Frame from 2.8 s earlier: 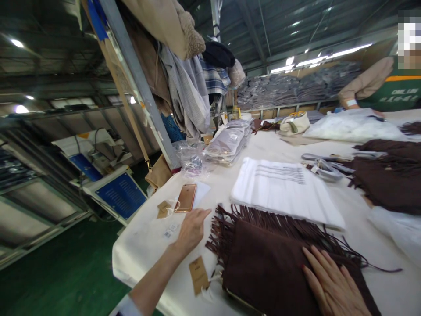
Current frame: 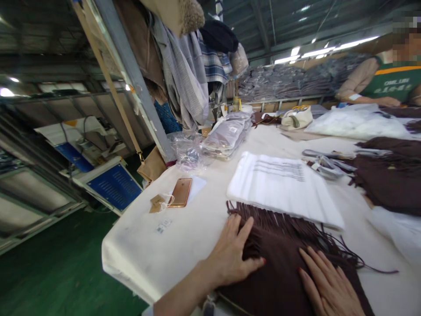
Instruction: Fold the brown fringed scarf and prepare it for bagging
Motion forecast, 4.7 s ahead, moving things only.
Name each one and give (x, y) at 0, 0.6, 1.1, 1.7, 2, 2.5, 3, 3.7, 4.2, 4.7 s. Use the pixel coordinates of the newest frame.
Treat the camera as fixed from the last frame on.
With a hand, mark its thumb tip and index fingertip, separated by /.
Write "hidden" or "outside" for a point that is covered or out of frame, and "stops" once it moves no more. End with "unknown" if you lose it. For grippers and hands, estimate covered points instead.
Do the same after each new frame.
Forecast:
brown fringed scarf: (283, 268) (285, 281) (285, 281) (285, 281) (285, 281) (285, 281) (285, 269) (282, 267) (288, 263) (284, 257)
left hand: (263, 260)/(251, 221) outside outside outside (221, 295)/(220, 294) (210, 243)/(216, 241) (234, 269)/(238, 249) (247, 238)/(242, 222) (265, 252)/(268, 236) (246, 213)/(247, 222)
right hand: (313, 290)/(293, 271) (304, 277)/(294, 254) (303, 275)/(292, 256) (312, 285)/(292, 266) (306, 282)/(293, 259) (314, 288)/(290, 267) (318, 291)/(293, 270) (312, 289)/(292, 267) (314, 285)/(303, 252) (358, 255)/(345, 266)

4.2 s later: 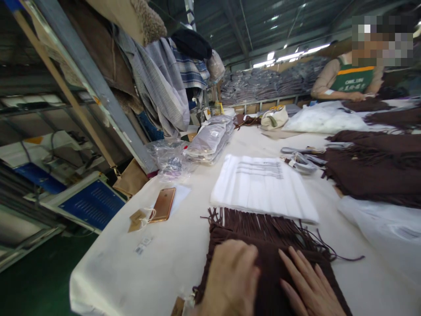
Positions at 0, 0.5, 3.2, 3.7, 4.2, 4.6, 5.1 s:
brown fringed scarf: (266, 268) (266, 257) (271, 266) stops
left hand: (244, 259)/(247, 242) (227, 220)/(230, 228) unknown
right hand: (295, 285)/(283, 252) (331, 248)/(322, 260) outside outside unknown

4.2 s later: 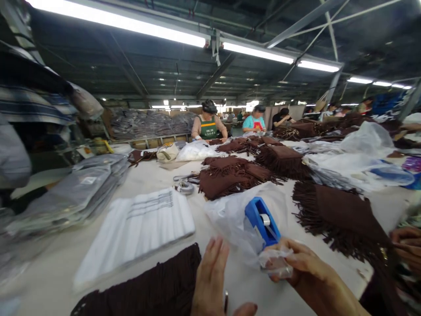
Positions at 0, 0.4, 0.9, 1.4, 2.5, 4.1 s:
small clear plastic packet: (276, 262) (239, 301) outside outside (159, 304) (146, 307)
left hand: (248, 293)/(227, 245) outside outside outside outside unknown
right hand: (285, 254)/(282, 262) (251, 290)/(240, 277) outside outside (166, 287)/(176, 287) outside/(149, 282)

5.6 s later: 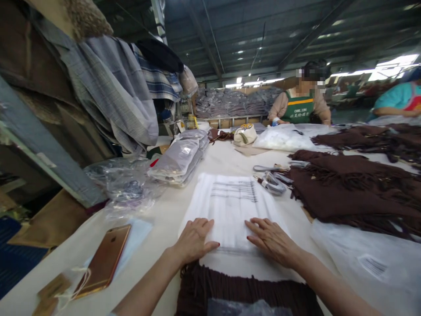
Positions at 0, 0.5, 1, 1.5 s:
left hand: (216, 244)/(214, 223) (206, 220)/(212, 214) (180, 226)/(183, 229) (187, 233)/(187, 227)
right hand: (250, 238)/(245, 224) (263, 218)/(256, 221) (297, 243)/(292, 238) (289, 251)/(291, 245)

